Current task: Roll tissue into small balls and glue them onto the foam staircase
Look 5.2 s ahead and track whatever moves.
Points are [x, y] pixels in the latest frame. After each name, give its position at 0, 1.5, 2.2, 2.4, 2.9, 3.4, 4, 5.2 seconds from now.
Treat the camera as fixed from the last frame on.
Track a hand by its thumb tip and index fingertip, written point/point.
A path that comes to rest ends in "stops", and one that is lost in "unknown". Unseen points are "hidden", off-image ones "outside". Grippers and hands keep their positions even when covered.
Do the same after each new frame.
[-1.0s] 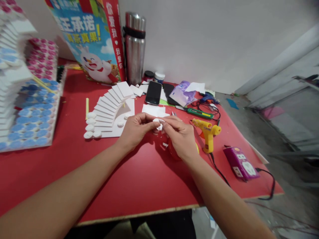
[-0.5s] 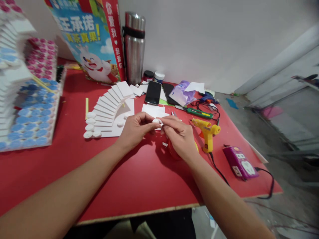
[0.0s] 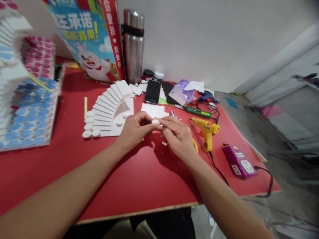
left hand: [162, 127]/[153, 125] [161, 123]/[150, 125] [163, 127]/[163, 123] [162, 124]/[163, 121] [164, 126]/[163, 125] [163, 126]/[164, 125] [162, 124]/[162, 123] [162, 129]/[160, 126]
right hand: [166, 127]/[151, 122] [162, 130]/[151, 119] [160, 125]/[158, 117] [161, 126]/[158, 116] [165, 125]/[165, 123] [166, 125]/[163, 125] [165, 125]/[163, 127] [179, 144]/[181, 135]

